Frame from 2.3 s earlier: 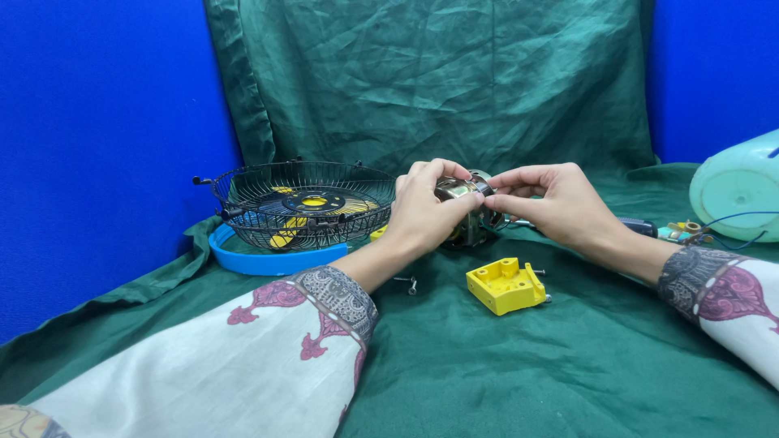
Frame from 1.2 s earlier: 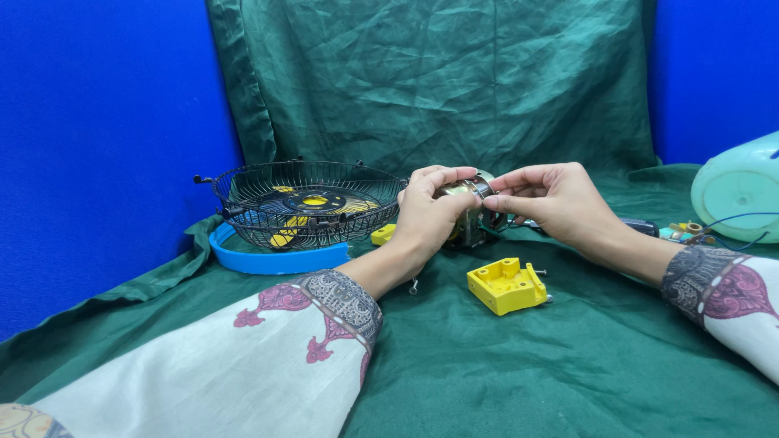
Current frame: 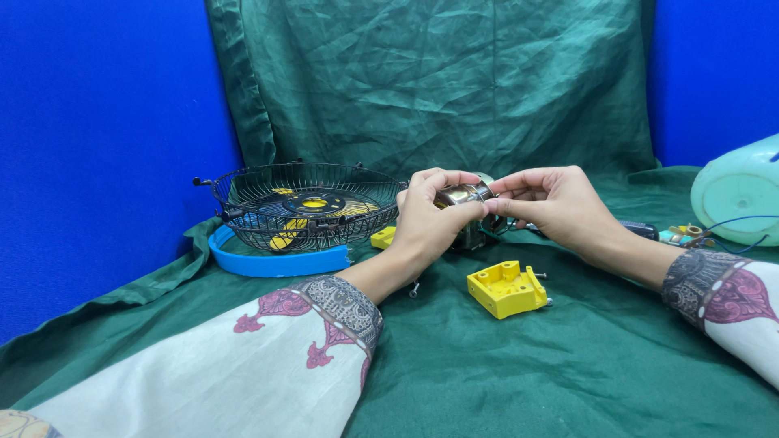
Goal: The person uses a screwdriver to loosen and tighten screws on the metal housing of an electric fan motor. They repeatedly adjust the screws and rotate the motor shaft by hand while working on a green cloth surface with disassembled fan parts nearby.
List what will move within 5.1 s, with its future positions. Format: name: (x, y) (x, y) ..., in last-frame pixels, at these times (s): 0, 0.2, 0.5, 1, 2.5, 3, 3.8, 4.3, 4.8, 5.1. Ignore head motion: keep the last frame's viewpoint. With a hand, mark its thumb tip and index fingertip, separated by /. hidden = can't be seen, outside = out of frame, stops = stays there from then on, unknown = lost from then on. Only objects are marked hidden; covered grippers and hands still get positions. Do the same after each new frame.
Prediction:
left hand: (478, 205)/(475, 185) (474, 199)/(476, 183) (475, 202)/(474, 183) (470, 193)/(475, 183) (473, 202)/(474, 183) (466, 193)/(474, 181) (470, 208)/(473, 183) (458, 250)/(479, 177) (446, 250)/(482, 187) (448, 252)/(483, 185)
right hand: (494, 207)/(488, 194) (494, 206)/(488, 195) (493, 207)/(487, 194) (494, 206)/(488, 194) (493, 213)/(487, 197) (490, 213)/(486, 196) (489, 211)/(484, 191) (474, 220)/(461, 186) (476, 220)/(469, 195) (475, 222)/(459, 198)

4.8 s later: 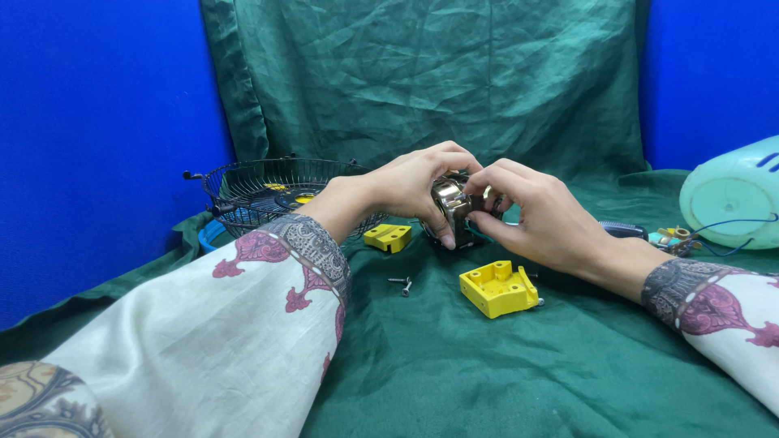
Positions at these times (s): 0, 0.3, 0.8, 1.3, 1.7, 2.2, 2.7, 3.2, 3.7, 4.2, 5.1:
black-handled screwdriver: (613, 229) (613, 229) (613, 229) (613, 229) (613, 229) (613, 229) (613, 229) (578, 227) (590, 119) (574, 168) (566, 174)
left hand: (444, 249)/(481, 186) (446, 250)/(482, 185) (439, 247)/(480, 184) (439, 245)/(476, 183) (439, 244)/(479, 178) (443, 246)/(484, 177) (454, 246)/(487, 181) (481, 230)/(481, 176) (474, 228)/(474, 156) (473, 227)/(467, 164) (452, 188)/(448, 187)
right hand: (474, 219)/(468, 194) (474, 221)/(458, 197) (470, 218)/(457, 194) (469, 219)/(452, 193) (468, 229)/(453, 196) (468, 227)/(452, 187) (471, 221)/(465, 199) (583, 247)/(599, 231) (636, 105)/(636, 116) (617, 134)/(620, 147) (605, 144)/(606, 160)

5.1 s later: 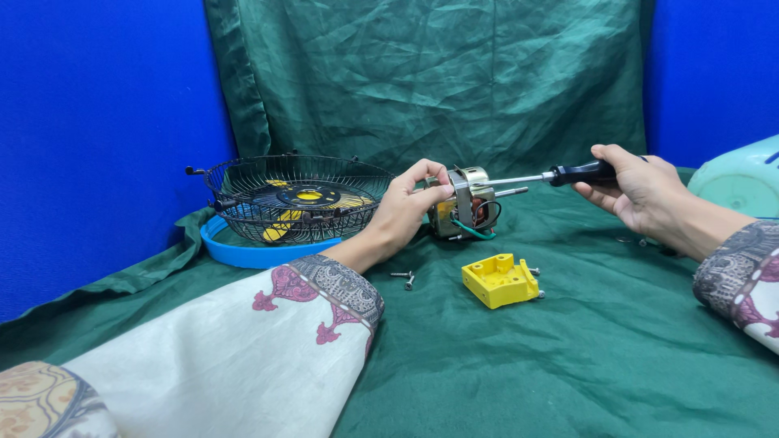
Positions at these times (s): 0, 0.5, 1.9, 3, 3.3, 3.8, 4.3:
black-handled screwdriver: (560, 175) (563, 159) (561, 169) (563, 169) (562, 166) (562, 161) (562, 156)
right hand: (599, 146)/(599, 162) (628, 106)/(622, 127) (628, 138)/(614, 158) (630, 139)/(619, 158) (635, 127)/(612, 149) (650, 108)/(615, 140) (655, 115)/(632, 126)

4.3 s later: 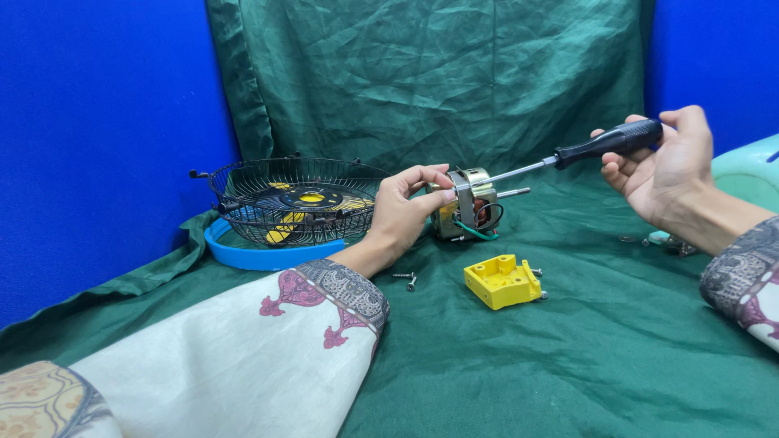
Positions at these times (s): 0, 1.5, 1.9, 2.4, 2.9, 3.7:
right hand: (660, 114)/(636, 125) (675, 104)/(649, 93) (671, 99)/(640, 111) (668, 98)/(643, 129) (662, 87)/(651, 118) (685, 99)/(639, 113)

